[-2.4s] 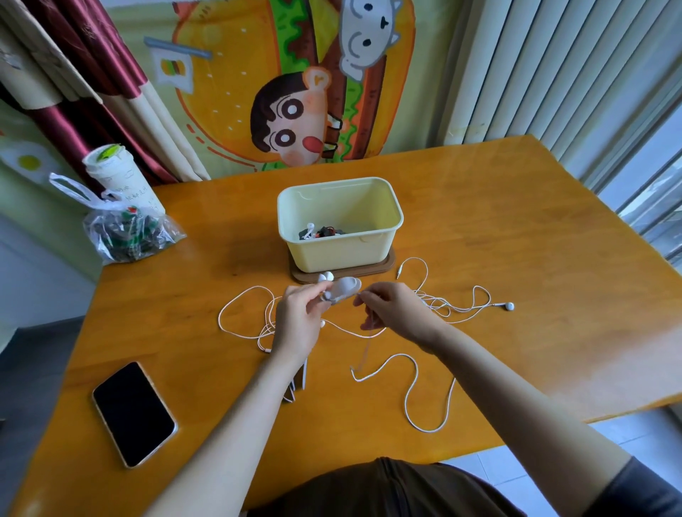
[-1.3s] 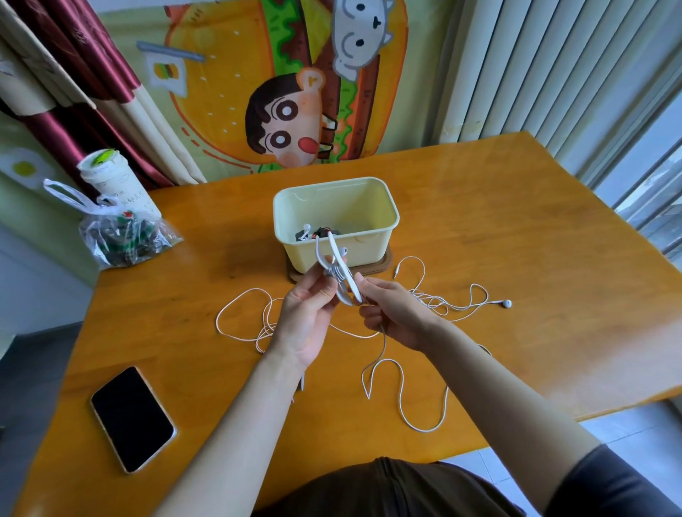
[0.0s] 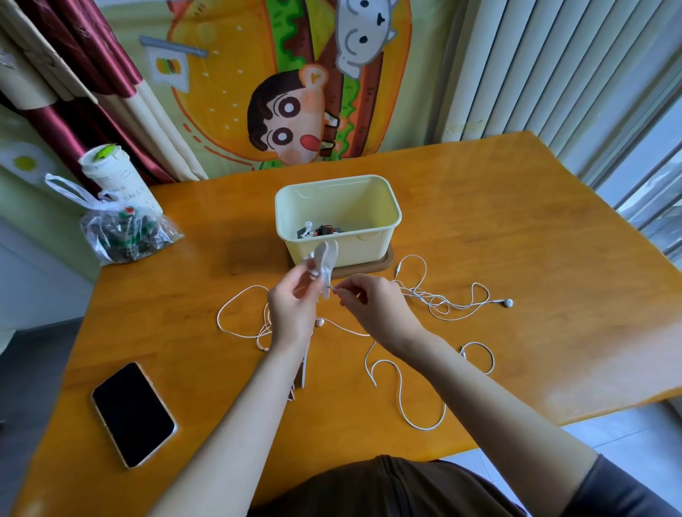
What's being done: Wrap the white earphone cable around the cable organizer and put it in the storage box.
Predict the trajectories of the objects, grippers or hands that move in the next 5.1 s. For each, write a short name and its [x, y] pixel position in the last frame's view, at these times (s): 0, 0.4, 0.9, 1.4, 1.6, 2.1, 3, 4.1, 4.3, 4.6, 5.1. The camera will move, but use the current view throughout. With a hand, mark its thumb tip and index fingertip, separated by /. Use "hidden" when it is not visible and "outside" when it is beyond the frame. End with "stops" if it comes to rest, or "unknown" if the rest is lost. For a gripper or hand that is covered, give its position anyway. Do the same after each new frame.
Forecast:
white cable organizer: [325, 267] [353, 298] [347, 276] [326, 264] [328, 267] [342, 287] [343, 261] [377, 293] [376, 276] [345, 264] [330, 268]
white wired earphones: [382, 360] [410, 356] [404, 355] [389, 369] [391, 369] [411, 362] [349, 266] [400, 303] [389, 291] [350, 268] [335, 273]
left hand: [320, 277]/[319, 257] [338, 310]/[348, 290] [345, 288]/[349, 261] [326, 274]/[320, 256] [327, 273]/[319, 254] [331, 297]/[329, 275] [344, 274]/[344, 245] [362, 303]/[371, 278] [369, 290]/[368, 261] [350, 276]/[345, 249] [329, 274]/[333, 253]
right hand: [338, 288]/[333, 290] [362, 283]/[368, 288] [363, 274]/[367, 296] [346, 301]/[344, 308] [351, 298]/[349, 303] [357, 280]/[361, 289] [362, 267]/[363, 292] [381, 261]/[381, 275] [376, 257]/[371, 276] [357, 268]/[366, 288] [358, 284]/[356, 297]

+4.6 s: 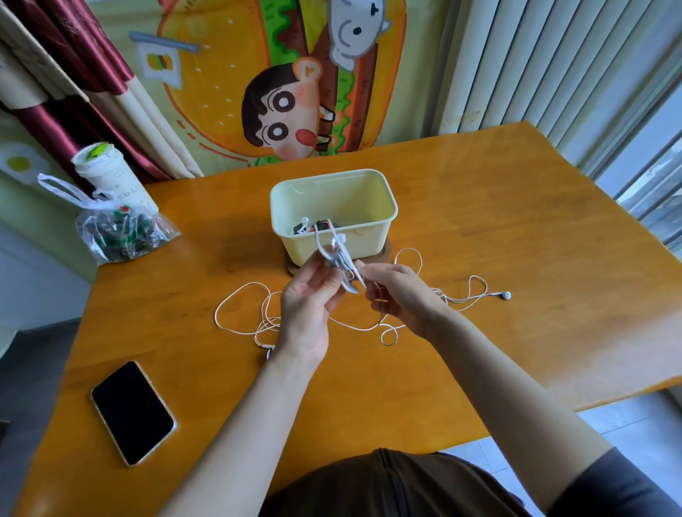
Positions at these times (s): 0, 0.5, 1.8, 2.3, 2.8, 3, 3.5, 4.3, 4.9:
white cable organizer: [340, 259] [325, 263] [365, 291] [333, 259] [331, 279] [335, 291] [354, 284] [322, 280] [358, 304]
white wired earphones: [345, 263] [330, 269] [366, 288] [336, 265] [331, 288] [335, 299] [356, 287] [323, 290] [357, 304]
left hand: [345, 271]/[339, 244] [325, 270]/[327, 249] [349, 304]/[360, 276] [333, 271]/[332, 244] [322, 291]/[316, 267] [325, 302]/[326, 281] [356, 298]/[357, 271] [317, 293]/[313, 272] [343, 316]/[355, 289]
right hand: [352, 263]/[361, 283] [354, 279]/[352, 292] [369, 266]/[367, 278] [354, 273]/[353, 288] [335, 297]/[336, 305] [348, 282]/[350, 292] [367, 266]/[366, 284] [336, 305]/[335, 310] [364, 277]/[368, 283]

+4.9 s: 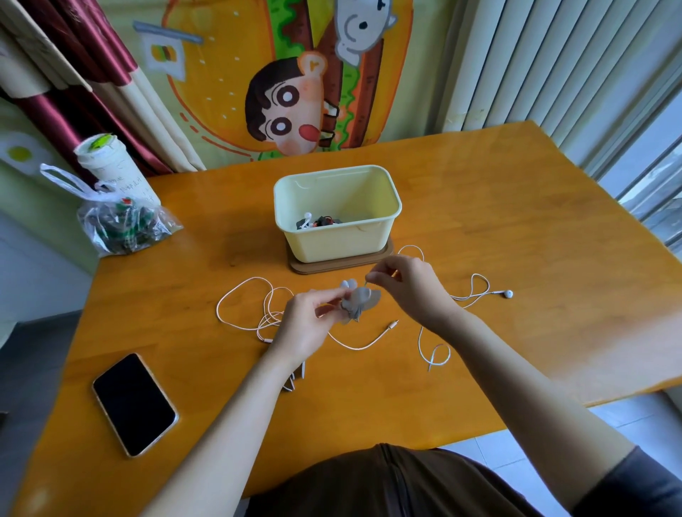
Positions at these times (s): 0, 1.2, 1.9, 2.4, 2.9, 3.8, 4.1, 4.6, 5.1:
white cable organizer: [361, 300] [322, 262] [371, 298] [354, 268] [330, 268] [371, 302] [348, 284] [332, 282] [348, 287]
white wired earphones: [360, 300] [324, 264] [369, 298] [355, 270] [332, 271] [370, 303] [349, 286] [334, 284] [345, 293]
left hand: [346, 311]/[359, 284] [321, 272]/[314, 254] [359, 312]/[369, 287] [355, 281]/[356, 255] [329, 280]/[325, 257] [365, 313]/[372, 292] [346, 296]/[350, 274] [328, 289]/[328, 274] [346, 295]/[340, 279]
right hand: [368, 273]/[371, 278] [345, 291]/[342, 294] [377, 265]/[384, 271] [364, 268]/[364, 289] [350, 297]/[349, 305] [381, 276]/[384, 279] [366, 296]/[369, 305] [350, 316]/[347, 321] [345, 307]/[343, 291]

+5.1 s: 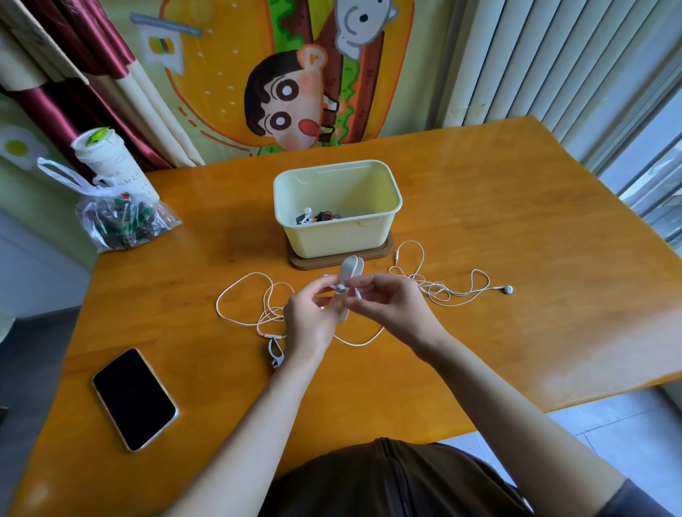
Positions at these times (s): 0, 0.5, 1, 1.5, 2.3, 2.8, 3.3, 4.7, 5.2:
white cable organizer: [348, 282] [357, 291] [353, 279] [355, 274] [350, 270] [339, 256] [338, 252] [332, 254] [333, 260]
white wired earphones: [345, 288] [355, 286] [350, 283] [350, 278] [350, 268] [341, 253] [340, 251] [334, 254] [335, 259]
left hand: [346, 290]/[340, 274] [358, 291]/[354, 281] [354, 287]/[350, 270] [351, 280]/[352, 263] [349, 268]/[347, 261] [328, 256]/[334, 248] [333, 251]/[334, 243] [321, 251]/[327, 243] [323, 259]/[330, 252]
right hand: [346, 302]/[344, 286] [355, 279]/[352, 279] [356, 285]/[359, 284] [358, 284]/[358, 283] [351, 271]/[351, 259] [339, 257]/[339, 256] [339, 252]/[335, 249] [334, 256]/[329, 259] [339, 260]/[333, 264]

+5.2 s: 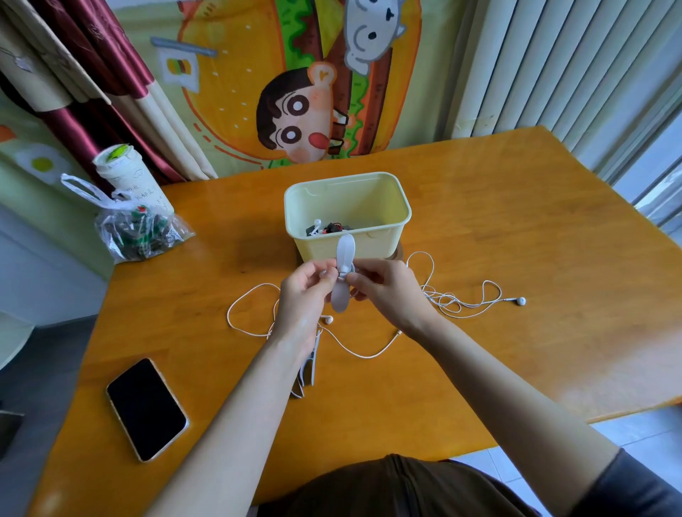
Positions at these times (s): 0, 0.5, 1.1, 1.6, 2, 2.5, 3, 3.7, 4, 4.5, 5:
white cable organizer: [343, 272] [340, 259] [357, 195] [354, 212] [356, 219] [363, 220] [369, 221] stops
white wired earphones: [345, 271] [345, 259] [361, 198] [355, 213] [354, 219] [361, 221] [368, 223] stops
white wired earphones: [272, 323] [272, 323] [272, 323] [272, 323] [272, 323] [272, 323] [292, 302] [322, 303] [330, 296] [347, 292] [397, 340]
left hand: [333, 270]/[340, 264] [335, 263]/[335, 253] [330, 229]/[326, 217] [322, 232]/[330, 230] [322, 233]/[329, 230] [329, 260]/[338, 249] [325, 328]/[329, 334] [307, 327]/[309, 337] [321, 304]/[328, 313] [326, 308]/[329, 320] [356, 285]/[364, 296]
right hand: [348, 272]/[343, 276] [344, 270]/[352, 248] [361, 214]/[364, 217] [364, 220]/[371, 219] [374, 222]/[371, 220] [357, 209]/[356, 205] [347, 343]/[349, 320] [413, 285]/[400, 288] [403, 299]/[393, 281] [415, 269]/[407, 279] [358, 302]/[352, 290]

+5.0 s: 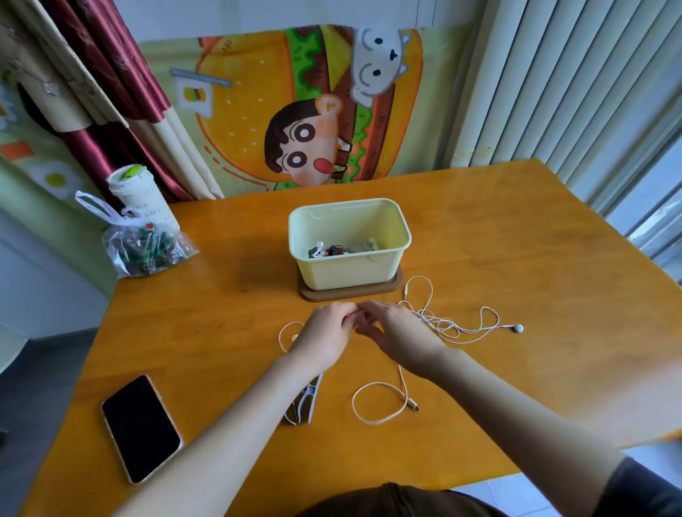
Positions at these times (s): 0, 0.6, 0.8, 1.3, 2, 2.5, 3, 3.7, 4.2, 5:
white wired earphones: [396, 366] [363, 326] [411, 393] [413, 347] [410, 392] stops
gray-blue cable organizer: [310, 397] [310, 397] [310, 397] [310, 397] [310, 397] [312, 391] [324, 368] [358, 323] [356, 320] [351, 313]
left hand: [357, 308]/[364, 319] [315, 327]/[324, 347] [348, 318]/[360, 329] [316, 337]/[325, 356] [350, 328]/[362, 342] [318, 376]/[301, 371] [327, 379]/[312, 369] [360, 332]/[369, 334] [362, 324]/[367, 328] [346, 305]/[357, 310]
right hand: [358, 325]/[352, 313] [443, 311]/[447, 290] [355, 336]/[351, 312] [429, 301]/[421, 311] [344, 344]/[347, 336] [381, 324]/[378, 329] [371, 330]/[369, 337] [363, 320]/[363, 323] [365, 321]/[362, 318] [356, 314]/[359, 314]

